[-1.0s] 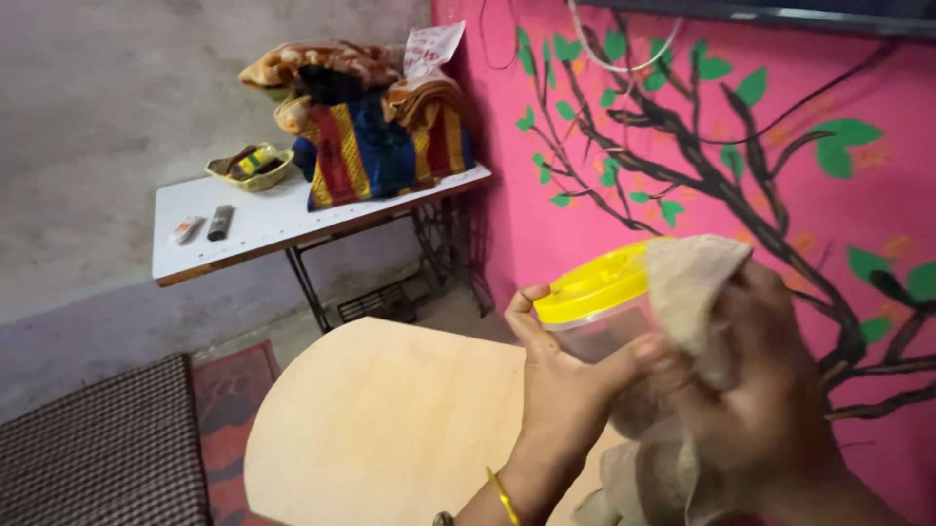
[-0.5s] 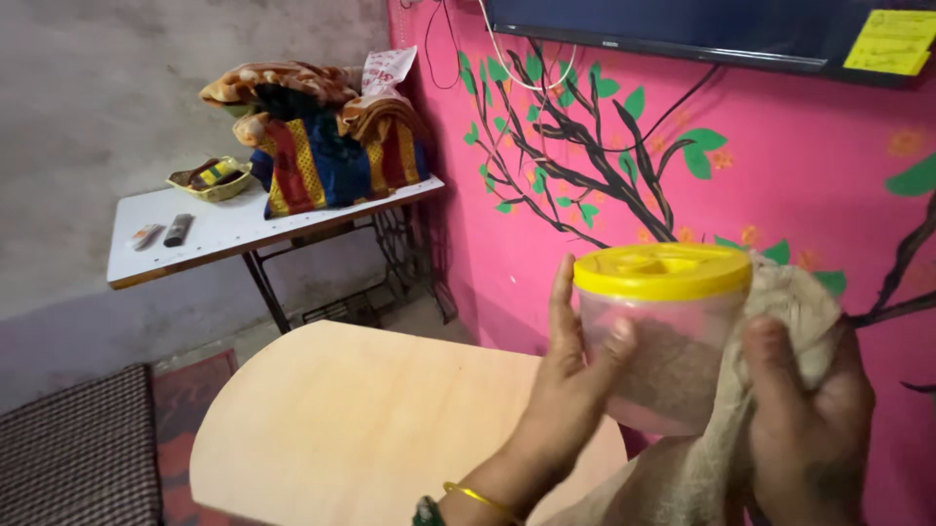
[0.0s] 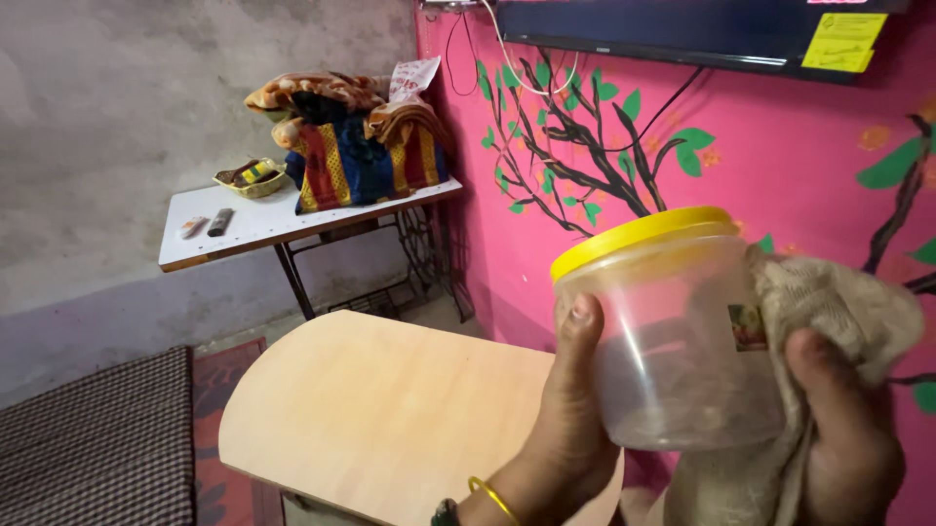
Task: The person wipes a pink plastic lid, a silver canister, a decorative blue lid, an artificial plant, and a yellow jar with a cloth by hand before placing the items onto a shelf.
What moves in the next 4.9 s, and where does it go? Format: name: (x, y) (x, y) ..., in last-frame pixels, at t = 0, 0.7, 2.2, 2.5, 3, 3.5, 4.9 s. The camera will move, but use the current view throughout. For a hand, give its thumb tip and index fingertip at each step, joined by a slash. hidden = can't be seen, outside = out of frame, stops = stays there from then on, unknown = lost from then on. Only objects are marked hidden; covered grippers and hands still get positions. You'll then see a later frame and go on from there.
clear plastic jar with yellow lid: (670, 333) (935, 350) hidden hidden hidden hidden hidden
beige cloth: (804, 373) outside hidden hidden hidden hidden (564, 453)
left hand: (584, 306)/(638, 283) (935, 485)/(813, 299) unknown
right hand: (816, 343)/(804, 294) outside unknown

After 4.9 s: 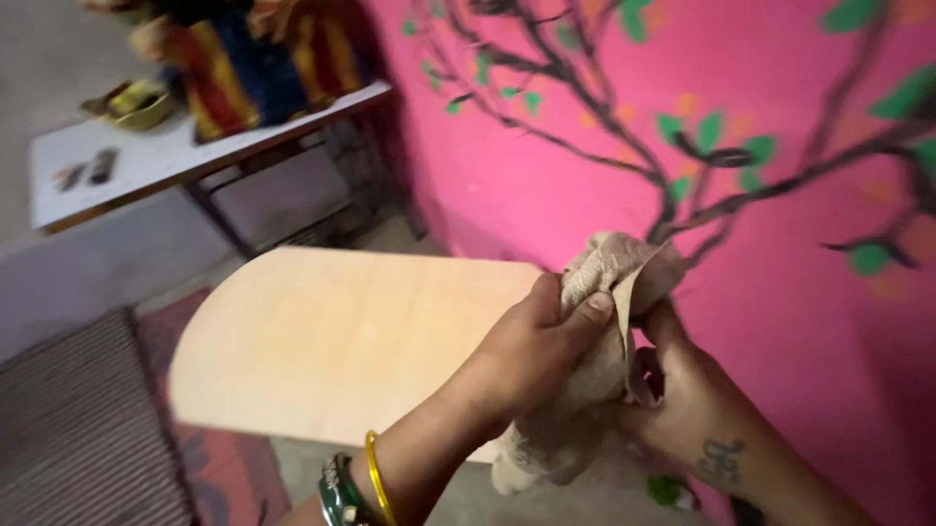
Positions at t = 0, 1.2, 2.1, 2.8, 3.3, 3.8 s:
beige cloth: (592, 358) (379, 305) (431, 289) (422, 275) (421, 298) (358, 297)
left hand: (599, 304)/(589, 312) (347, 268)/(367, 291) (395, 235)/(403, 262) (381, 231)/(405, 262) (376, 247)/(378, 259) (300, 257)/(329, 270)
right hand: (603, 410)/(629, 292) (355, 327)/(361, 254) (448, 267)/(429, 219) (436, 253)/(424, 227) (421, 261)/(428, 226) (362, 277)/(377, 246)

